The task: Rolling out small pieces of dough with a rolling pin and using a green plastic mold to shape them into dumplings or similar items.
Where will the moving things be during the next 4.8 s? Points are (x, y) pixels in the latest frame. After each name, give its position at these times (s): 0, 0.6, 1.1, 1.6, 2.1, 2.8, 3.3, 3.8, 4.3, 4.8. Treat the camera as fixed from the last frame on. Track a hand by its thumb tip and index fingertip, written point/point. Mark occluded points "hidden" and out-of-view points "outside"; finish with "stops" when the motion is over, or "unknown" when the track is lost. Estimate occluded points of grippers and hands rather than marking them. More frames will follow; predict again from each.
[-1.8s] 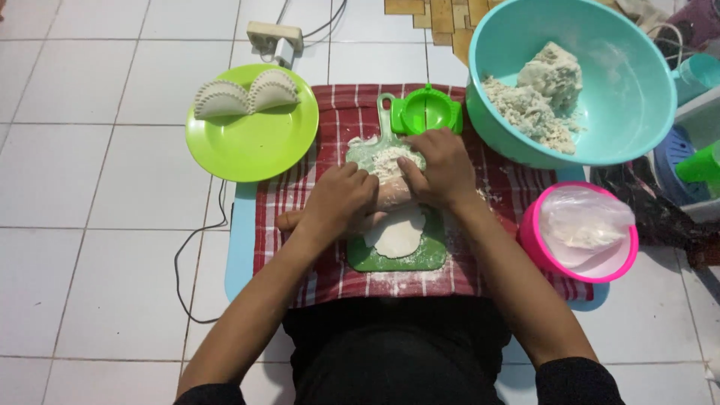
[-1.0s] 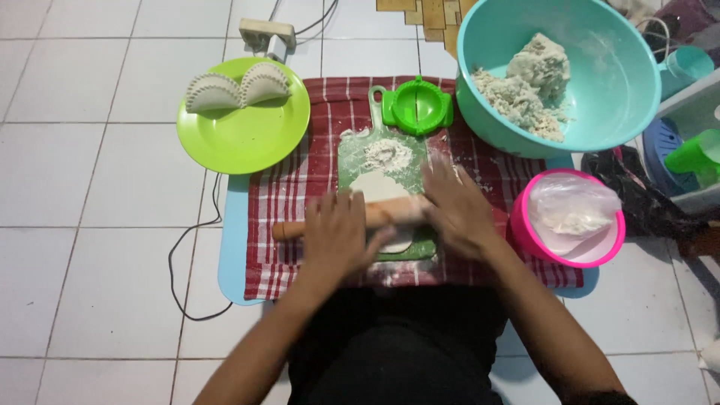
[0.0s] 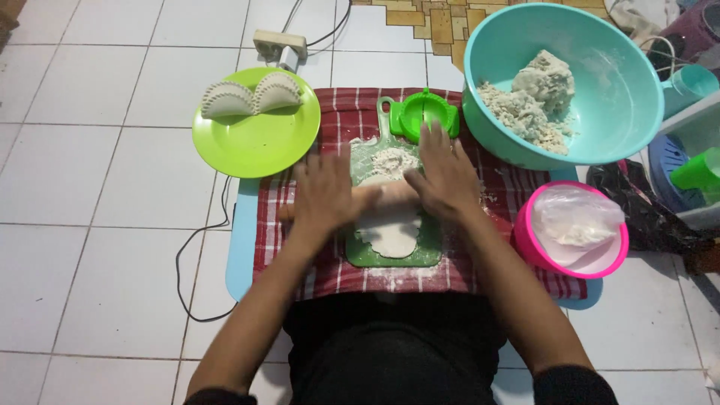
wooden rolling pin: (377, 197) (384, 251) (378, 221) (379, 234) (380, 237) (380, 236) (379, 236) (381, 234) (388, 233) (323, 185)
left hand: (378, 187)/(345, 143) (398, 301)/(351, 240) (388, 243)/(347, 190) (378, 254)/(349, 218) (371, 242)/(364, 230) (364, 224)/(361, 225) (351, 206)/(348, 206) (377, 237)/(368, 219) (376, 240)/(377, 225) (338, 206)/(315, 190)
right hand: (401, 174)/(421, 125) (423, 297)/(425, 239) (417, 217)/(412, 175) (369, 195)/(372, 180) (376, 210)/(377, 195) (370, 198)/(372, 187) (362, 216)/(346, 199) (386, 193)/(380, 194) (469, 186)/(468, 186) (546, 103)/(551, 92)

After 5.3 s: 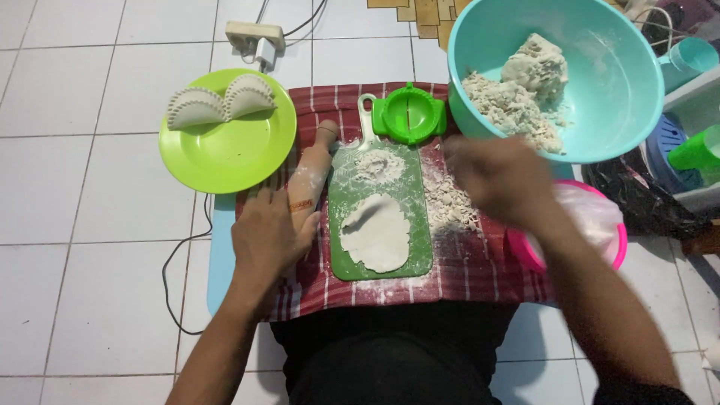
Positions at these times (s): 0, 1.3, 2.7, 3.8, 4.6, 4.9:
left hand: (319, 221)/(284, 203) (357, 220)/(358, 219) (378, 236)/(382, 222) (405, 276)/(392, 221) (413, 269)/(393, 217) (326, 207)/(312, 185)
right hand: (456, 166)/(445, 154) (386, 229)/(382, 231) (400, 214)/(401, 204) (386, 185)/(404, 157) (387, 168)/(391, 173) (387, 199)/(386, 201)

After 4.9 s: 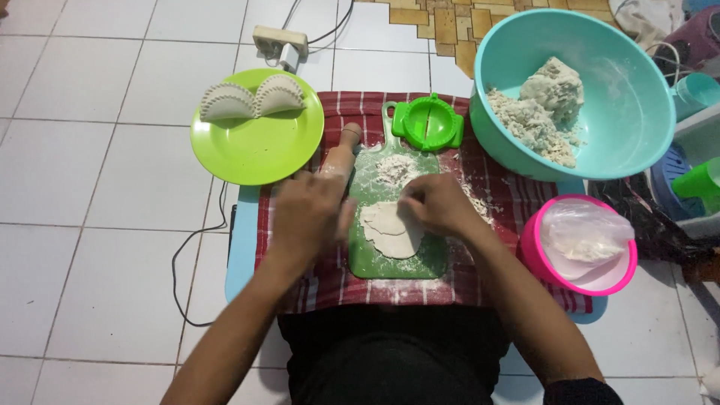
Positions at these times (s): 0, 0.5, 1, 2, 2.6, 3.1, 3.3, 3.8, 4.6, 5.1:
wooden rolling pin: (318, 206) (320, 201) (379, 195) (378, 210) (379, 200) (389, 242) (379, 203) (387, 262) (385, 258) (386, 254)
left hand: (349, 205)/(338, 183) (334, 221)/(303, 204) (380, 212)/(367, 186) (387, 216)/(349, 171) (388, 188)/(349, 154) (413, 291)/(365, 224) (386, 197)/(347, 156) (411, 330)/(362, 251) (390, 291)/(370, 245) (386, 256)/(379, 242)
right hand: (407, 202)/(405, 205) (391, 258)/(396, 230) (411, 160)/(406, 140) (416, 177)/(430, 142) (411, 147)/(432, 113) (433, 229)/(439, 192) (397, 164)/(421, 129) (435, 284)/(427, 242) (434, 264)/(431, 221) (417, 262)/(430, 220)

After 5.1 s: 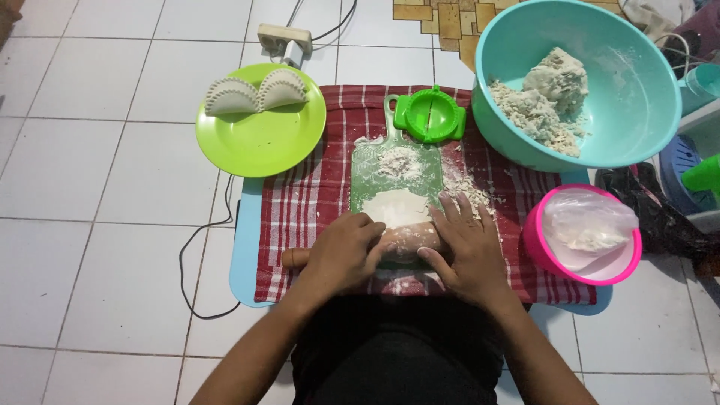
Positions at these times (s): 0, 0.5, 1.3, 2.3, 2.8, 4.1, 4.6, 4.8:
wooden rolling pin: (387, 244) (385, 246) (387, 238) (382, 212) (383, 217) (389, 238) (379, 200) (386, 235)
left hand: (387, 246)/(380, 233) (380, 231)/(384, 226) (399, 196)/(399, 189) (377, 208)/(377, 203) (383, 228)/(374, 205) (402, 270)/(360, 209) (381, 182)/(342, 156) (402, 264)/(355, 206)
right hand: (418, 252)/(430, 210) (417, 252)/(428, 209) (402, 193)/(404, 196) (549, 116)/(547, 103) (420, 191)/(423, 169) (440, 229)/(450, 191) (403, 155)/(433, 114) (430, 227)/(437, 195)

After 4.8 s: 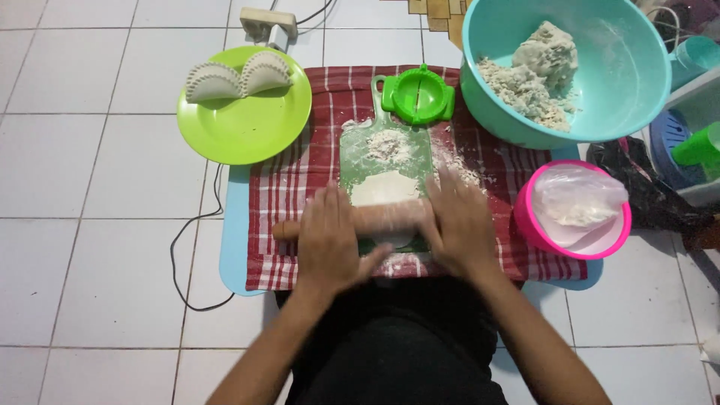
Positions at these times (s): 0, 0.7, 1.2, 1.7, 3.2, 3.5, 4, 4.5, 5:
wooden rolling pin: (378, 219) (372, 182) (381, 227) (376, 193) (314, 186) stops
left hand: (395, 248)/(345, 191) (361, 157)/(331, 124) (401, 273)/(347, 205) (380, 201)/(335, 147) (340, 177)/(313, 154) (375, 184)/(378, 165) (385, 187)/(382, 181) (379, 180)/(383, 180) (373, 179)/(374, 178)
right hand: (422, 210)/(428, 177) (398, 143)/(416, 94) (420, 252)/(430, 188) (402, 161)/(424, 114) (395, 183)/(399, 178) (398, 187)/(401, 173) (402, 188)/(399, 183) (400, 192)/(398, 181) (400, 190)/(400, 177)

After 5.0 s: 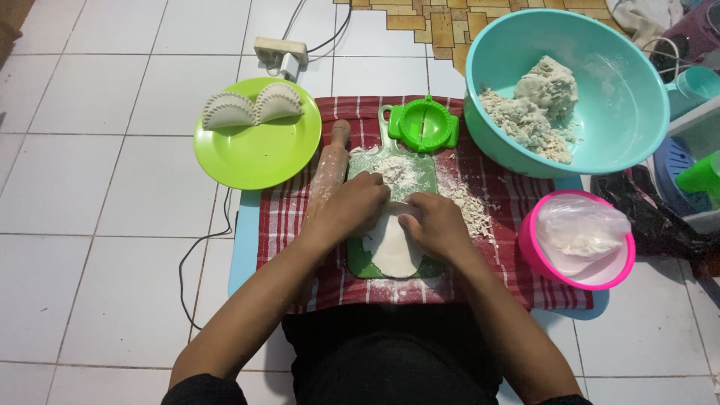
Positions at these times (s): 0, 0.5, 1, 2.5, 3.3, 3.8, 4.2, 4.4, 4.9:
left hand: (380, 203)/(380, 202) (384, 201)/(381, 207) (380, 203)/(380, 200) (385, 205)/(379, 207) (381, 201)/(381, 206) (373, 214)/(376, 208) stops
right hand: (406, 215)/(406, 202) (404, 216)/(405, 204) (405, 213)/(405, 204) (404, 216)/(403, 203) (403, 216)/(404, 212) (399, 222)/(397, 202) (394, 225)/(393, 209) (393, 227)/(389, 212) (393, 220)/(386, 214)

